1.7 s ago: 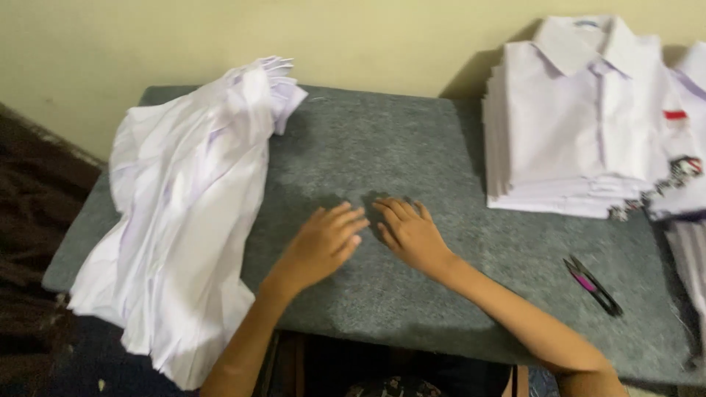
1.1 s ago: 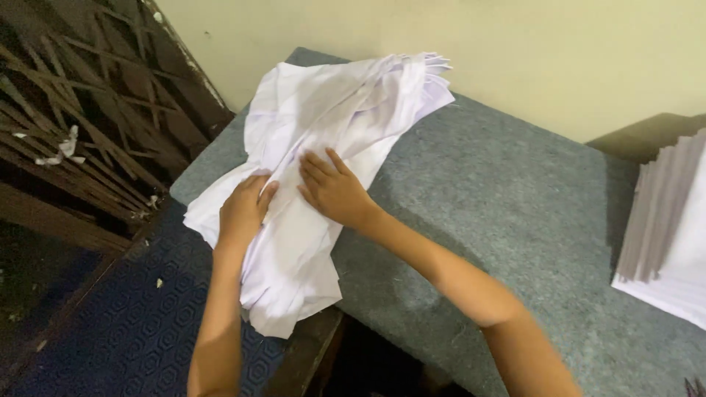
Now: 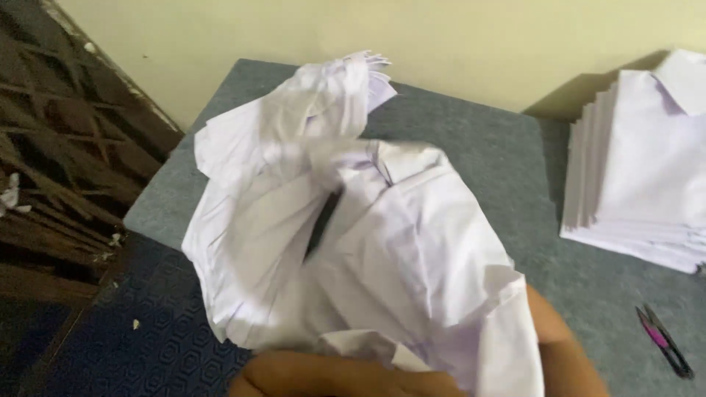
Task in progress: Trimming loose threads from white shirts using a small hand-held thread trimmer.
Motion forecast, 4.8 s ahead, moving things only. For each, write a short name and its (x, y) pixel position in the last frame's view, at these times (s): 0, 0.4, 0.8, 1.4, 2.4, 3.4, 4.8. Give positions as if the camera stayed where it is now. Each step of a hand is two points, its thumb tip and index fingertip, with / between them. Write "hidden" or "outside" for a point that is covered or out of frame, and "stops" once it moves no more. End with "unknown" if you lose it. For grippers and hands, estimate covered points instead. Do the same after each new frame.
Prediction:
white collared shirt: (397, 259) (526, 331) (507, 320) (506, 307) (480, 284) (491, 346) (476, 293)
left hand: outside (426, 325)/(404, 292) (370, 331)/(361, 299) (480, 244)/(461, 237) (406, 246)/(373, 221) (403, 260)/(378, 215) (419, 139)/(415, 143)
right hand: (401, 166)/(394, 175) (599, 239)/(591, 255) (651, 281)/(657, 300) (627, 281)/(605, 253) (604, 316)/(593, 305) (621, 339)/(611, 326) (622, 207)/(638, 218)

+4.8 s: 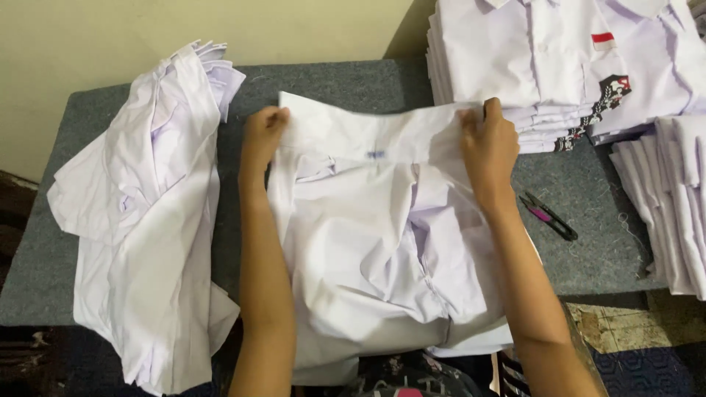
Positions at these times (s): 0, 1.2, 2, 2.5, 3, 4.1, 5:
white collared shirt: (386, 237) (381, 199) (376, 199) (376, 224) (375, 222) (385, 246) (406, 256)
left hand: (283, 112)/(284, 117) (248, 114)/(257, 129) (241, 114)/(248, 130) (253, 158)/(253, 174) (209, 180)/(212, 192) (239, 172)/(257, 158) (444, 200)/(439, 184)
right hand: (467, 112)/(483, 117) (502, 91)/(496, 113) (469, 115)/(476, 113) (488, 157)/(486, 169) (487, 160)/(499, 176) (482, 183)/(458, 167) (529, 237)/(512, 233)

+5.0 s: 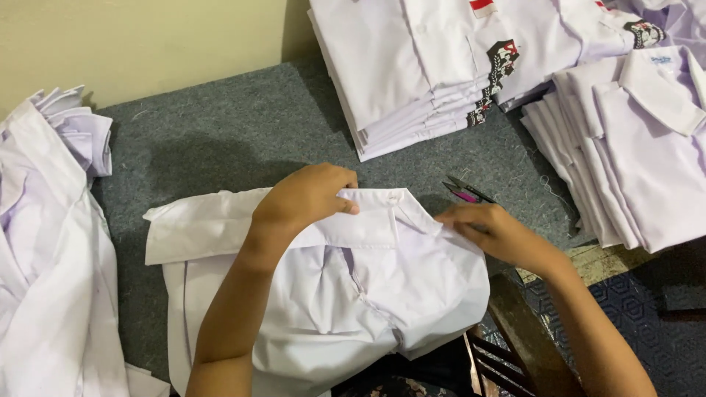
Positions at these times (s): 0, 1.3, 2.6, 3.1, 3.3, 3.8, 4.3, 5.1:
white collared shirt: (331, 281) (312, 274) (310, 270) (314, 264) (314, 264) (314, 265) (318, 271) (302, 260)
black and pink thread trimmer: (469, 193) (413, 173) (431, 182) (422, 183) (422, 185) (422, 180) (417, 169) (414, 180)
left hand: (357, 210)/(351, 193) (339, 193)/(333, 186) (338, 168)/(345, 171) (356, 187)/(354, 198) (349, 186)/(356, 195) (361, 184)/(357, 180) (376, 194)/(358, 174) (354, 175)/(343, 189)
right hand: (452, 228)/(435, 228) (384, 185)/(388, 153) (395, 210)/(395, 189) (389, 207)/(386, 184) (387, 198)/(381, 183) (389, 186)/(388, 181) (383, 174)/(391, 172) (396, 200)/(377, 178)

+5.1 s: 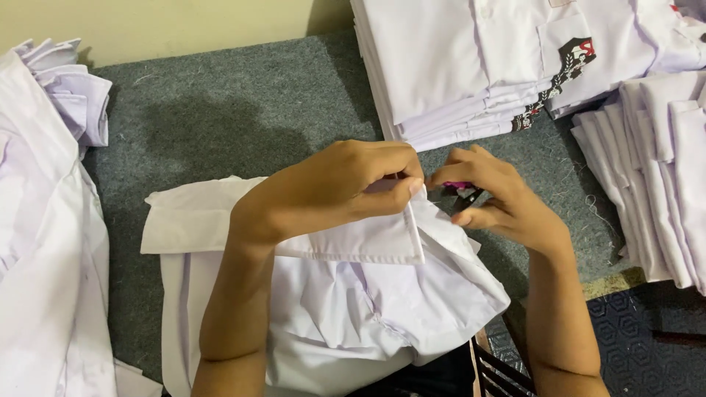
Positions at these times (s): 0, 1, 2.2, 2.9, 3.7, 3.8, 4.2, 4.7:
black and pink thread trimmer: (466, 193) (485, 222) (480, 224) (457, 224) (453, 217) (453, 218) (456, 216) (464, 224)
left hand: (416, 189)/(396, 202) (427, 173)/(421, 167) (419, 205)/(368, 216) (415, 208)/(359, 217) (415, 202)/(359, 208) (412, 202)/(359, 209) (418, 202)/(361, 212) (411, 207)/(366, 218)
right hand: (458, 221)/(429, 188) (444, 195)/(442, 192) (465, 246)/(465, 196) (453, 235)/(454, 201) (455, 227)/(455, 202) (456, 227)/(457, 203) (456, 231)/(462, 202) (458, 241)/(464, 206)

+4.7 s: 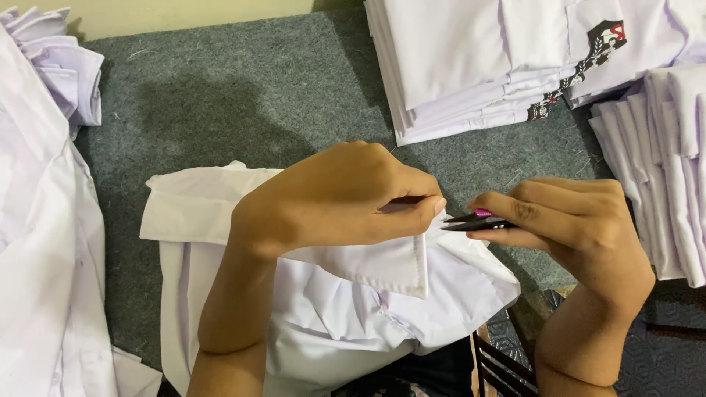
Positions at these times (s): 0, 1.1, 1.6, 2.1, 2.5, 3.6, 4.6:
white collared shirt: (342, 287) (342, 286) (342, 286) (346, 287) (350, 285) (329, 247) (350, 306)
black and pink thread trimmer: (480, 222) (475, 220) (482, 216) (500, 176) (537, 173) (515, 227) (497, 218)
left hand: (427, 203)/(378, 214) (436, 203)/(383, 215) (429, 201)/(380, 211) (432, 187)/(395, 210) (391, 165)/(360, 192) outside/(91, 23) (343, 178)/(298, 178)
right hand: (473, 239)/(481, 202) (472, 232)/(484, 208) (478, 227)/(487, 202) (448, 197)/(467, 181) (469, 190)/(513, 198) (475, 252)/(510, 250) (430, 208)/(480, 216)

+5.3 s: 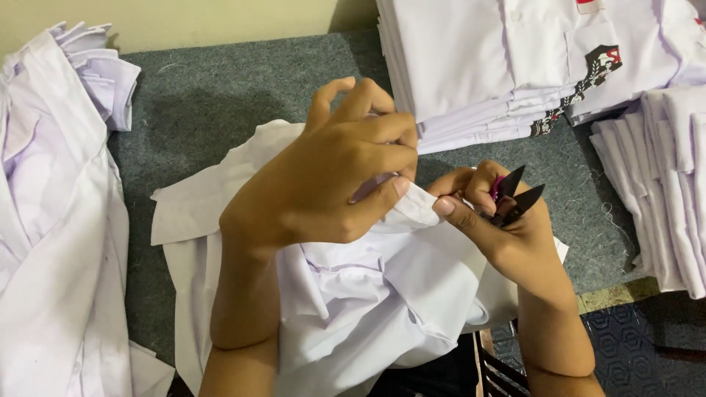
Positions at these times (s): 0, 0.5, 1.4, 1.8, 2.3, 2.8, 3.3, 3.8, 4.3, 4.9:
black and pink thread trimmer: (512, 197) (548, 225) (525, 240) (466, 214) (454, 209) (453, 208) (454, 204) (489, 175) (525, 165) (468, 185)
left hand: (410, 183)/(393, 194) (408, 184)/(406, 206) (402, 184)/(402, 207) (405, 181)/(405, 203) (406, 184)/(411, 202) (407, 185)/(411, 203) (407, 184)/(410, 203) (409, 182)/(406, 201) (408, 177)/(402, 201) (413, 158)/(407, 182)
right hand: (440, 205)/(490, 214) (462, 199)/(501, 210) (477, 272)/(504, 229) (452, 234)/(464, 187) (442, 225)/(459, 192) (440, 219)/(460, 192) (444, 216)/(460, 190) (461, 212)/(465, 161) (487, 143)/(497, 178) (458, 204)/(466, 164)

